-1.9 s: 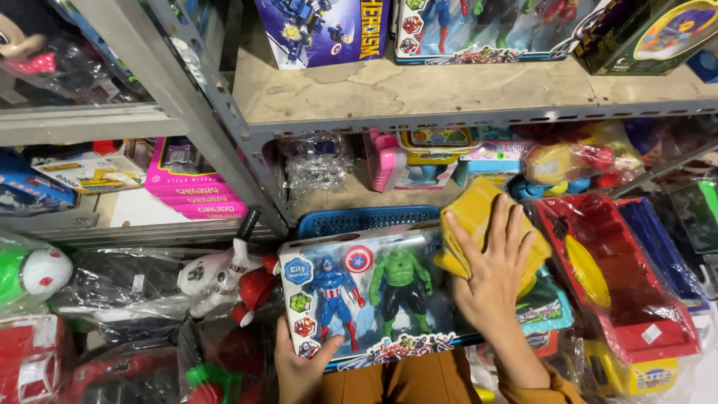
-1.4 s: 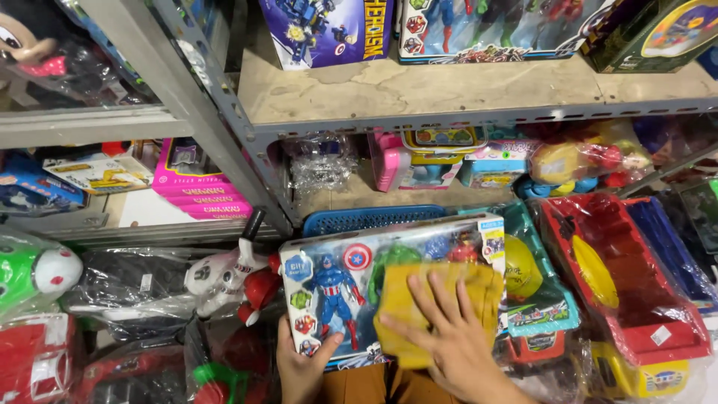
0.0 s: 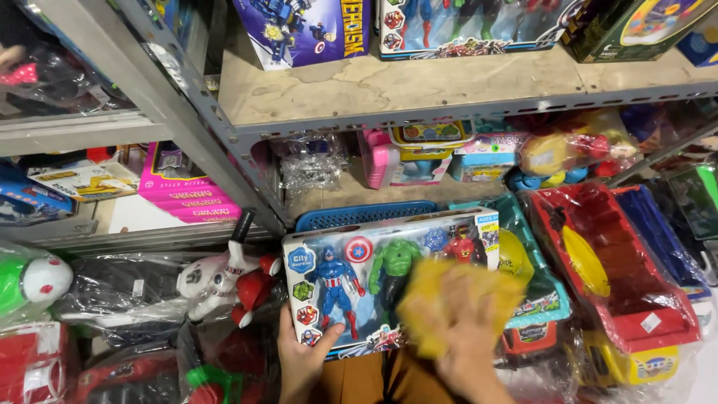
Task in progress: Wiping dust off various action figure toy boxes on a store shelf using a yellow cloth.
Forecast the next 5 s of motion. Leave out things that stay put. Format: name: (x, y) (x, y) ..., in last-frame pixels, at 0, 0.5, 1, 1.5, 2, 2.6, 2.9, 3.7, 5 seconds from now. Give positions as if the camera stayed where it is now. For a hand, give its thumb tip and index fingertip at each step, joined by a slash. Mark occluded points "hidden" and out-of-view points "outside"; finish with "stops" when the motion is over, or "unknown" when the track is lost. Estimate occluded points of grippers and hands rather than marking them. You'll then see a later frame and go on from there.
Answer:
yellow cloth: (460, 305) (477, 251) (429, 276) (482, 229) (430, 299) (479, 279) (483, 288) (415, 271) (349, 312)
left hand: (340, 325)/(313, 298) (344, 324)/(319, 291) (342, 325)/(318, 292) (343, 323)/(319, 288) (342, 321)/(321, 288) (342, 319)/(319, 288) (344, 323)/(321, 291) (340, 321)/(317, 287) (310, 321)/(311, 301)
right hand: (434, 336)/(410, 301) (443, 279)/(428, 238) (426, 298)/(384, 269) (443, 268)/(419, 222) (427, 326)/(389, 291) (438, 324)/(425, 281) (441, 325)/(433, 283) (417, 289)/(376, 256) (360, 353)/(305, 334)

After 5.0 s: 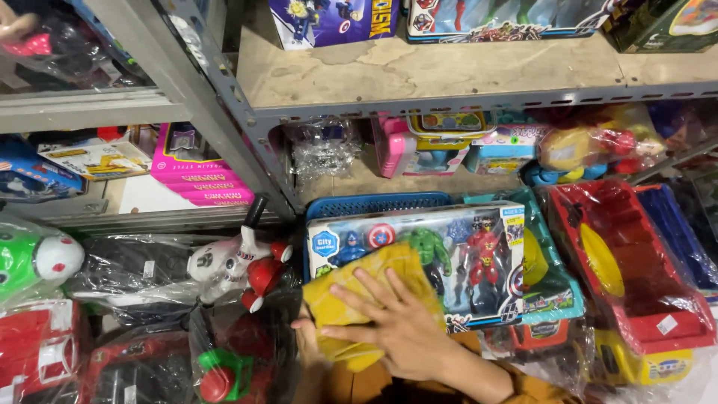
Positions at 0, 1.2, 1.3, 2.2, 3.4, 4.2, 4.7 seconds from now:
yellow cloth: (370, 303) (429, 325) (474, 301) (474, 286) (372, 253) (426, 301) (466, 316)
left hand: (326, 309)/(325, 289) (335, 306)/(325, 282) (337, 308)/(324, 281) (336, 309)/(322, 281) (313, 308)/(313, 282) (301, 307)/(314, 284) (336, 309)/(323, 285)
right hand: (379, 344)/(326, 323) (431, 352)/(395, 325) (446, 337)/(419, 303) (456, 306)/(446, 269) (359, 286)/(318, 257) (420, 341)/(380, 310) (459, 338)/(437, 305)

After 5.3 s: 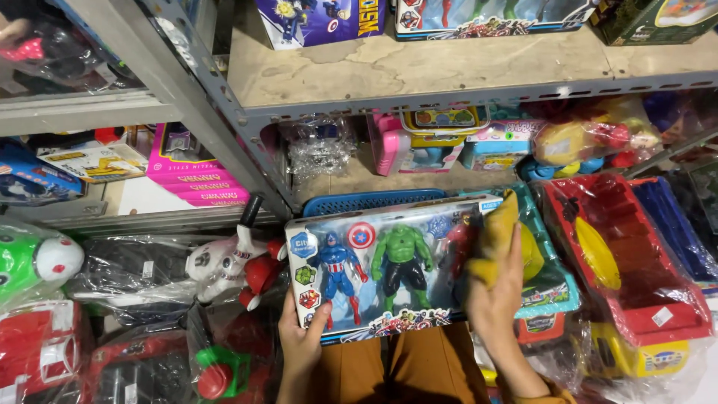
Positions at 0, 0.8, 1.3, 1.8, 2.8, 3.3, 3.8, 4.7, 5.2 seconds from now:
superhero action figure box: (395, 269) (398, 270) (397, 263) (395, 265) (386, 252) (388, 255) stops
yellow cloth: (497, 238) (365, 256) (350, 301) (427, 289) (467, 235) (467, 198) (380, 251) (363, 255) (483, 234)
left hand: (327, 305)/(312, 279) (294, 304)/(305, 277) (274, 313)/(299, 280) (308, 298)/(301, 274) (310, 286)/(302, 265) (317, 287)/(306, 263) (317, 286)/(308, 261) (291, 285)/(308, 266) (340, 296)/(311, 259)
right hand: (471, 270)/(484, 226) (348, 295)/(310, 263) (347, 340)/(301, 312) (412, 332)/(377, 293) (438, 274)/(424, 230) (433, 234)/(426, 187) (376, 285)/(337, 251) (347, 292)/(312, 252) (472, 265)/(475, 220)

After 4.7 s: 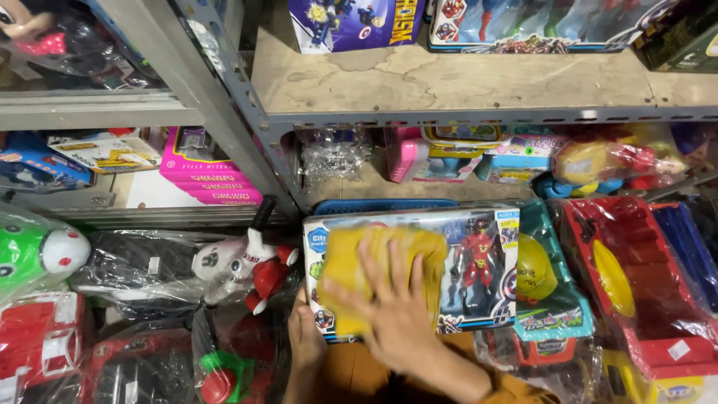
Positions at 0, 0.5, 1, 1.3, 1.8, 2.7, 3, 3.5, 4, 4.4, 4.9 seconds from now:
yellow cloth: (384, 278) (508, 261) (521, 259) (515, 283) (526, 262) (535, 245) (527, 279) (527, 256) (530, 219) (525, 216) (531, 224)
left hand: (303, 300)/(320, 279) (354, 316)/(325, 274) (349, 312)/(309, 262) (346, 313)/(302, 265) stops
right hand: (364, 315)/(332, 274) (495, 292)/(501, 246) (513, 283)/(517, 254) (505, 303)/(511, 275) (515, 289)/(523, 261) (522, 285)/(524, 252) (517, 295)/(522, 261) (520, 290)/(521, 255) (525, 262)/(543, 219) (522, 263)/(526, 234) (525, 251)/(527, 225)

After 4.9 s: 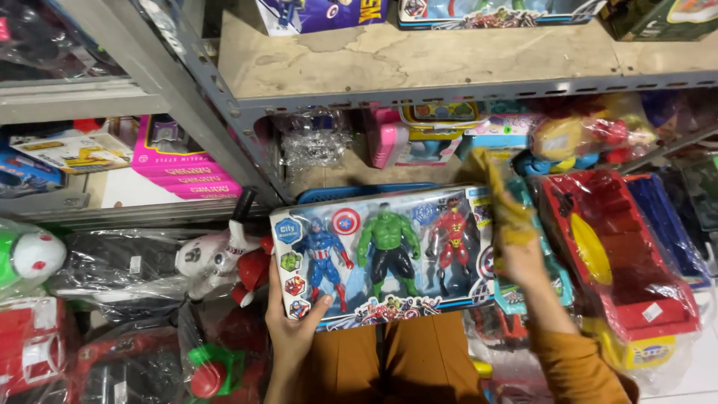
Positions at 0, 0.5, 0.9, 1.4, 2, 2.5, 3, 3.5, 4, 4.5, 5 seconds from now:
superhero action figure box: (386, 258) (380, 259) (399, 241) (421, 219) (403, 216) (401, 221) (394, 225) (399, 227) (393, 223) stops
yellow cloth: (507, 202) (493, 233) (536, 234) (531, 99) (491, 216) (487, 215) (494, 157) (499, 141) (465, 242) (469, 197) (473, 168)
left hand: (329, 298)/(281, 254) (324, 299)/(277, 257) (346, 316)/(299, 276) (362, 300)/(341, 267) (364, 296)/(322, 246) (367, 304)/(332, 255) (363, 306)/(327, 260) (368, 307)/(331, 261) (362, 301)/(324, 260) (360, 299)/(325, 254) (361, 301)/(321, 260)
right hand: (503, 229)/(504, 203) (487, 265)/(483, 234) (516, 248)/(533, 221) (528, 129)/(544, 99) (474, 242)/(482, 221) (489, 250)/(484, 217) (496, 217)/(496, 195) (502, 199)/(488, 155) (468, 284)/(455, 245) (462, 254)/(448, 220) (455, 206)/(468, 169)

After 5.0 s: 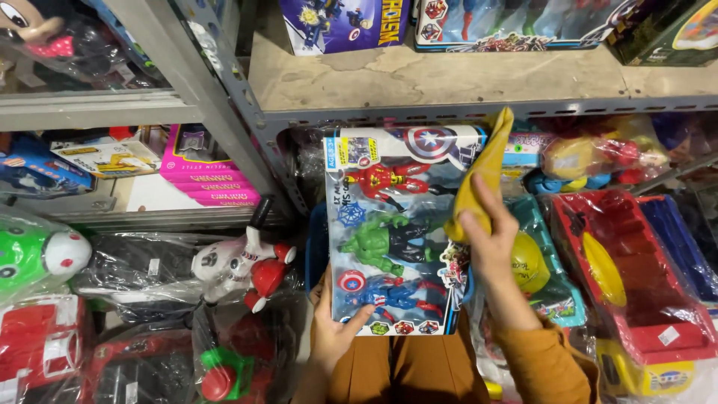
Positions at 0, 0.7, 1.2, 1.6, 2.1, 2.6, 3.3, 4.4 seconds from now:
superhero action figure box: (402, 231) (396, 232) (392, 230) (385, 225) (399, 233) stops
yellow cloth: (480, 180) (463, 249) (459, 261) (454, 288) (469, 232) (468, 217) (457, 284) (466, 235)
right hand: (463, 215)/(476, 181) (452, 268)/(464, 236) (446, 289)/(456, 257) (441, 315)/(450, 284) (457, 263)/(473, 231) (455, 251)/(473, 214) (445, 314)/(456, 286) (455, 265)/(484, 215)

